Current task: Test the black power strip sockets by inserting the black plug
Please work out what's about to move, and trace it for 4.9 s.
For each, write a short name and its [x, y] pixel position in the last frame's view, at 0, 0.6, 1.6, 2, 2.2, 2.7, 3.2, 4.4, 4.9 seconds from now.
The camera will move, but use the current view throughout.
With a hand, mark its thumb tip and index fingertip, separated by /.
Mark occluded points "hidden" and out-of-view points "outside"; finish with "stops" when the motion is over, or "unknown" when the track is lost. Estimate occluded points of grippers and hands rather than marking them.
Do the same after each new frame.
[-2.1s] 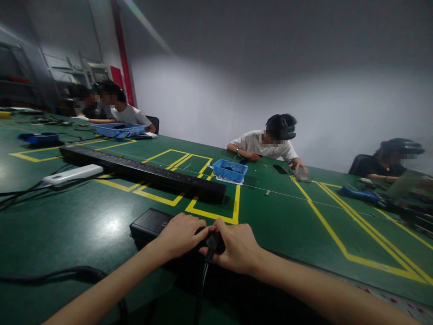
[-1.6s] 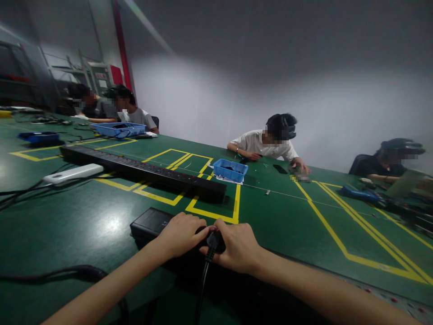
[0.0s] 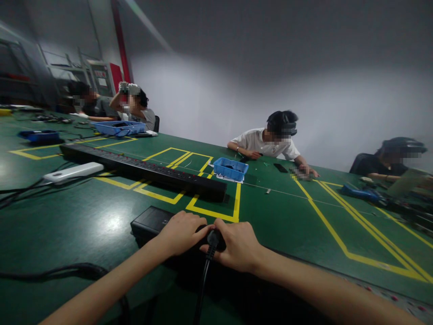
black plug with cord: [215, 238] hidden [215, 238] [215, 238] [215, 237] [215, 238] [215, 238] [241, 242] [230, 247]

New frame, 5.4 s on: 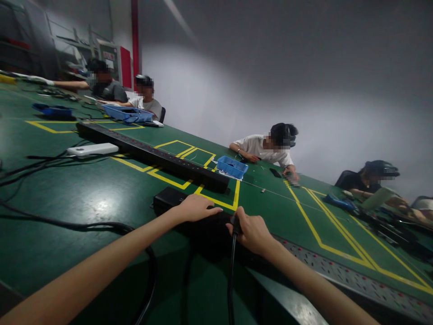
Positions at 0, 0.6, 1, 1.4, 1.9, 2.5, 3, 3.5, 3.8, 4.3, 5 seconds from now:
left hand: [222, 210]/[212, 212] [236, 212]/[226, 217] stops
right hand: [230, 225]/[235, 218] [241, 235]/[238, 218] [233, 226]/[230, 215] [232, 228]/[230, 216] [231, 227]/[230, 217] [231, 228]/[230, 215] [235, 231]/[230, 215] stops

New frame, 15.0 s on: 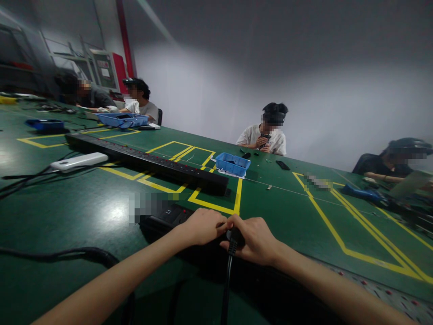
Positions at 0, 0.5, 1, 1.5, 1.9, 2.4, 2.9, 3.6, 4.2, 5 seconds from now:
black plug with cord: [233, 236] [233, 235] [234, 236] [234, 235] [234, 236] [234, 236] [234, 235] [233, 236] [233, 236] [269, 211]
right hand: [226, 245]/[227, 228] [226, 246]/[228, 229] [225, 245]/[227, 228] [226, 245]/[227, 229] [224, 247]/[227, 228] [224, 246]/[227, 228] [224, 245]/[227, 228] [225, 246]/[226, 228] [225, 246]/[225, 232] [256, 208]/[265, 202]

